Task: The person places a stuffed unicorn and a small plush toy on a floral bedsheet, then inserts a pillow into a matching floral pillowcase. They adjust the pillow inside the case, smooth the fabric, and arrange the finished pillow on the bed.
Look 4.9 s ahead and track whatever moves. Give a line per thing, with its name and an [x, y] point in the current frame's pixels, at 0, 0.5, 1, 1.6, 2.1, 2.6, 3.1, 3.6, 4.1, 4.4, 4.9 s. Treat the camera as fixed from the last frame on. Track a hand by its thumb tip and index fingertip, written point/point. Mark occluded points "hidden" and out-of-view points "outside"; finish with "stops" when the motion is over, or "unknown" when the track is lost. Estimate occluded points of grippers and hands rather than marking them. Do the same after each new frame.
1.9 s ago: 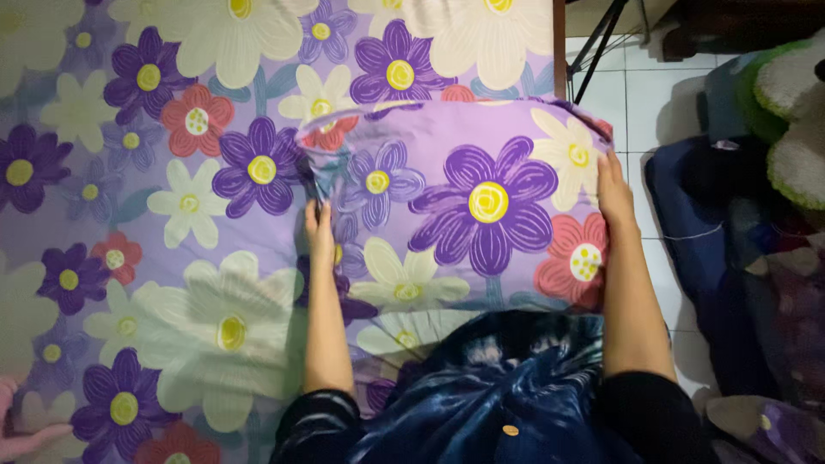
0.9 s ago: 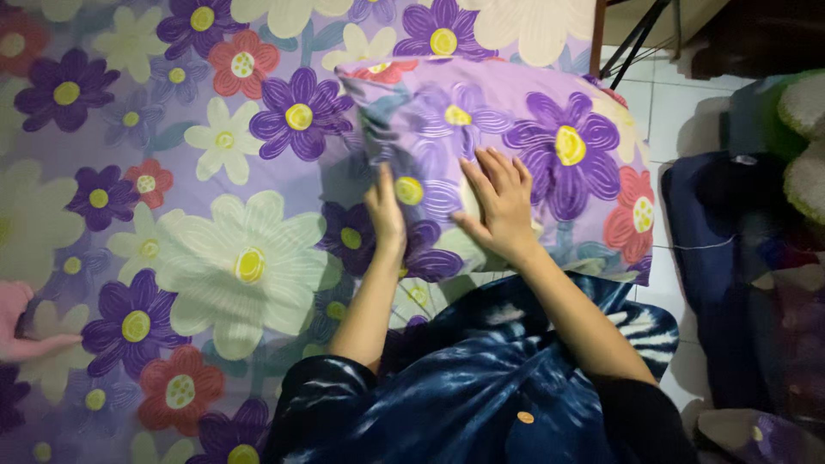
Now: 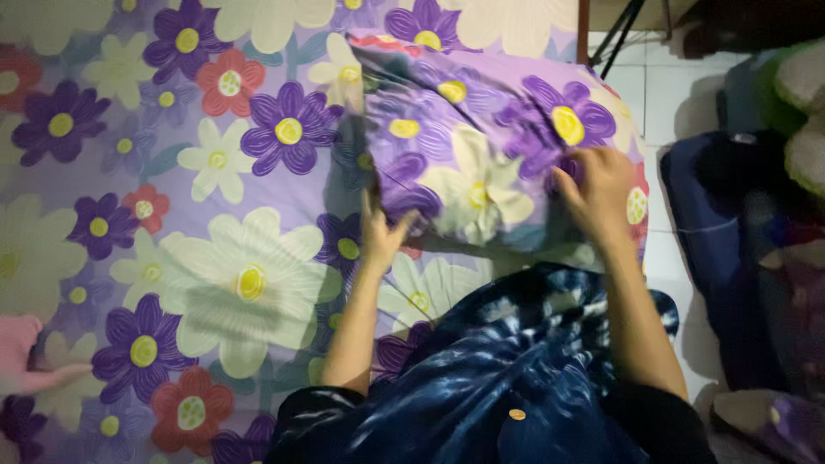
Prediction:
purple floral pillow: [496, 148] [492, 135] [591, 140] [538, 212] [520, 217] [514, 211] [501, 193] [490, 197] [489, 202] [495, 205] [489, 198]
left hand: [417, 210]/[382, 183] [387, 140]/[364, 135] [350, 134]/[341, 136] [272, 102]/[269, 102] [417, 147]/[395, 109] [489, 133]/[482, 133] [481, 159]/[474, 127] [509, 144]/[497, 125] [594, 161]/[589, 162] [608, 137]/[594, 141] [611, 183]/[603, 167]
right hand: [554, 176]/[573, 160] [667, 222]/[665, 213] outside outside/[821, 109] [732, 117]/[727, 111] [520, 207]/[537, 162] [487, 192]/[488, 164] [589, 178]/[584, 170] [592, 175]/[607, 138] [590, 170]/[613, 134] [601, 143]/[609, 130]

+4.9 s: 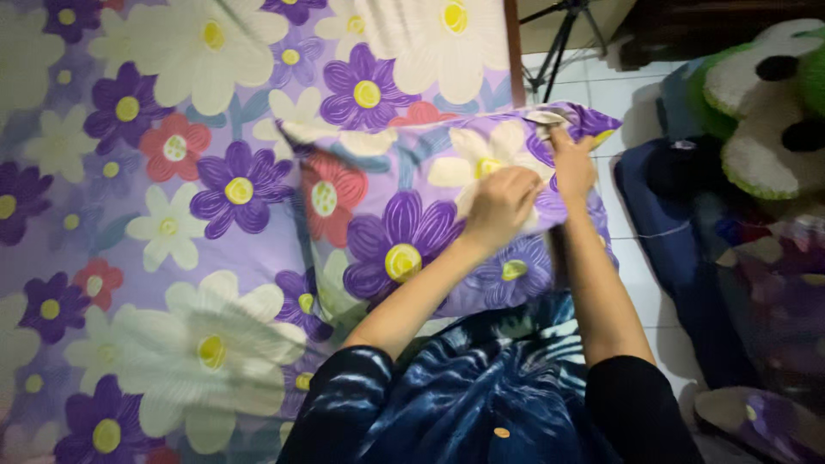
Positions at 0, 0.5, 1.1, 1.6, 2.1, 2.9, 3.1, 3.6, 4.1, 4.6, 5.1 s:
purple floral pillow: [445, 213] [448, 213] [455, 220] [458, 215] [466, 214] [460, 227] [443, 177] [422, 159] [423, 148] [426, 196] [432, 196]
left hand: [543, 190]/[535, 175] [519, 217]/[520, 173] [534, 181]/[533, 148] [521, 169]/[515, 115] [434, 189]/[418, 155] [317, 160]/[316, 161] [269, 130]/[269, 130] [284, 205]/[284, 220] [287, 195]/[288, 201] [353, 200]/[319, 176] [384, 166]/[356, 137]
right hand: [548, 154]/[555, 141] [601, 199]/[614, 176] [554, 236]/[561, 228] [541, 272]/[545, 260] [474, 219]/[481, 180] [570, 173]/[578, 164] [585, 138]/[597, 113] [589, 188]/[577, 190] [566, 172]/[564, 191] [523, 181]/[539, 175] [422, 206]/[431, 165]

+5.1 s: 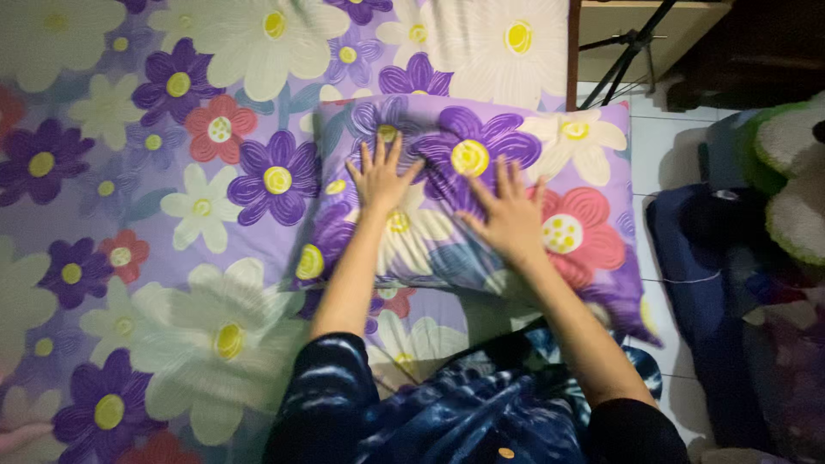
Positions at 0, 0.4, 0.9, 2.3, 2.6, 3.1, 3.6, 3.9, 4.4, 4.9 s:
purple floral pillow: [470, 200] [471, 208] [510, 215] [499, 220] [492, 224] [483, 222] [493, 212] [486, 198] [480, 200] [226, 215]
left hand: [425, 163]/[398, 129] [444, 202]/[408, 154] [406, 190]/[378, 167] [332, 157]/[335, 172] [477, 193]/[467, 167] [401, 161]/[379, 141] [463, 227]/[461, 192] [395, 190]/[371, 166] [345, 194]/[343, 192] [211, 310]/[227, 318]
right hand: [461, 209]/[475, 168] [535, 165]/[566, 145] [646, 172]/[660, 162] [662, 177]/[684, 178] [485, 207]/[483, 181] [593, 183]/[603, 170] [484, 242]/[494, 207] [582, 208]/[603, 183] [618, 173]/[610, 167] [302, 154]/[283, 105]

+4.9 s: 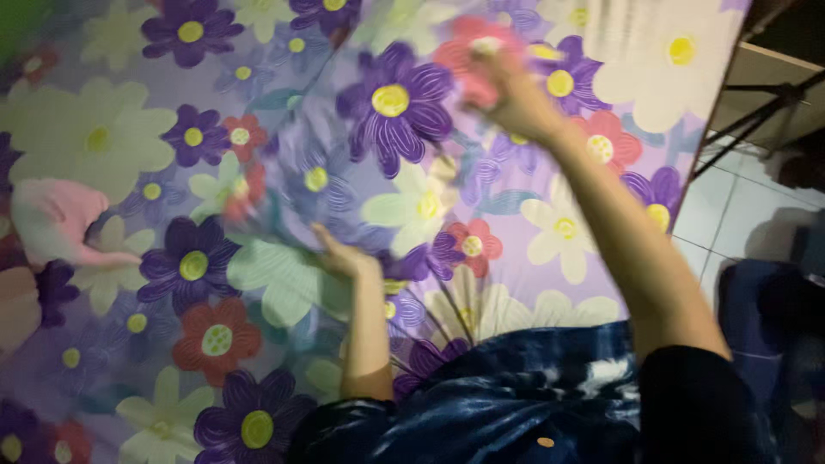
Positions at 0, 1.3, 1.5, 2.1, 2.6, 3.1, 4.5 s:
purple floral pillow: [374, 142] [396, 121] stops
left hand: [318, 223]/[319, 237] [500, 183]/[471, 147] [568, 226]/[558, 187] [737, 358]/[748, 332] [792, 434]/[817, 420] outside outside
right hand: [468, 109]/[474, 57] [520, 216]/[524, 177] [560, 237]/[581, 204] [718, 355]/[758, 346] outside outside outside

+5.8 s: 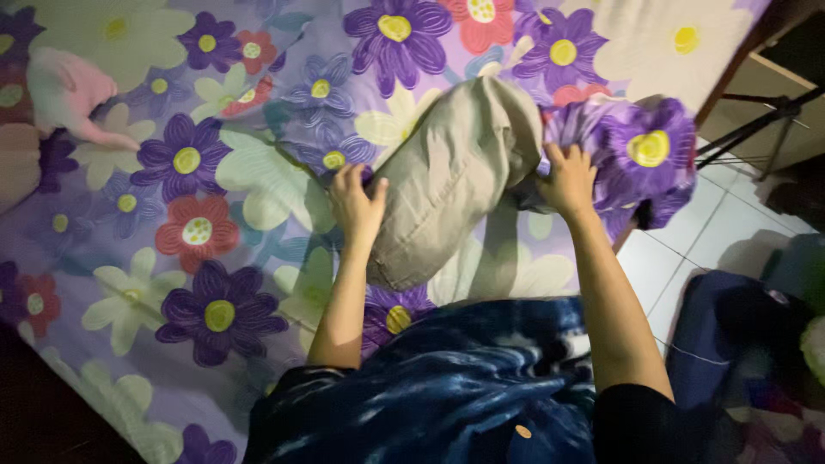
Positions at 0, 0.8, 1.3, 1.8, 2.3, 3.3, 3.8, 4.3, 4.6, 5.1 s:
purple floral pillow: [380, 71] [376, 61] [362, 58] stops
grey-beige bolster: [458, 174] [444, 174] [459, 174] [417, 167] [396, 183] [370, 234] [379, 235] [383, 229] [390, 244] [385, 241]
purple floral bolster cover: [625, 155] [628, 154] [628, 151] [605, 155] [616, 149] [538, 131] [550, 136] [543, 143] [555, 159] [531, 118]
left hand: [385, 181]/[363, 168] [355, 140]/[307, 107] [388, 169]/[335, 140] [342, 199]/[326, 167] [490, 156]/[478, 115] [451, 160]/[439, 139] [466, 167]/[453, 158] [460, 142]/[457, 143] [477, 176]/[464, 184] [466, 175]/[458, 180]
right hand: [541, 180]/[548, 140] [548, 173]/[555, 137] [550, 170]/[555, 135] [519, 189]/[525, 160] [526, 182]/[554, 166] [482, 190]/[492, 149] [540, 152]/[550, 133] [527, 165]/[526, 164] [610, 118]/[578, 109] [548, 106]/[559, 71]

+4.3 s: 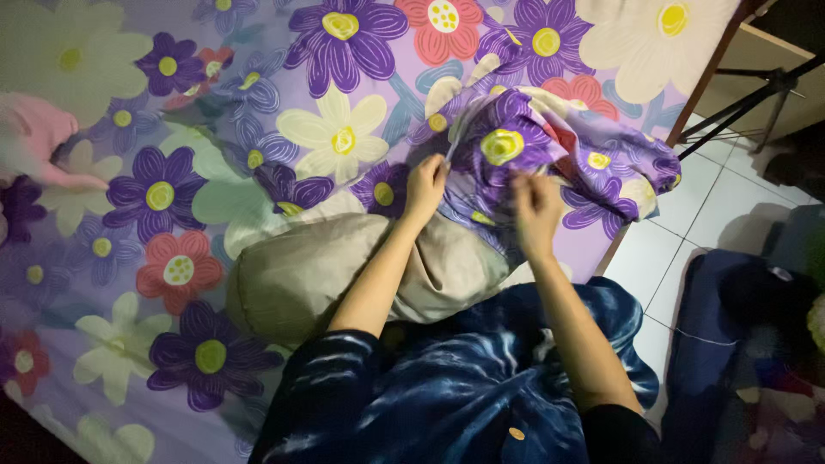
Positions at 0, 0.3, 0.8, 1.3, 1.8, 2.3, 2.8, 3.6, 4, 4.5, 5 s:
grey-beige bolster: [374, 271] [382, 282] [375, 285] [388, 275] [401, 279] [398, 276] [400, 277] [402, 280] [391, 284] [393, 281] [390, 275]
purple floral bolster cover: [535, 157] [549, 173] [521, 133] [532, 143] [551, 138] [555, 131] [552, 146] [535, 148] [507, 150] [515, 145] [538, 151]
left hand: [448, 162]/[444, 163] [468, 198]/[455, 207] [457, 197]/[449, 201] [468, 191]/[440, 172] [520, 182]/[496, 164] [497, 219]/[493, 218] [532, 206]/[520, 156] [524, 250]/[504, 236] [491, 193]/[432, 167] [451, 181]/[443, 183] [504, 204]/[486, 161]
right hand: [520, 186]/[519, 184] [604, 129]/[570, 119] [537, 125]/[548, 87] [559, 214]/[568, 215] [583, 218]/[590, 208] [525, 231]/[573, 193] [531, 250]/[536, 232] [535, 221]/[545, 213] [531, 236]/[533, 213] [538, 182]/[556, 160] [499, 188]/[512, 162]

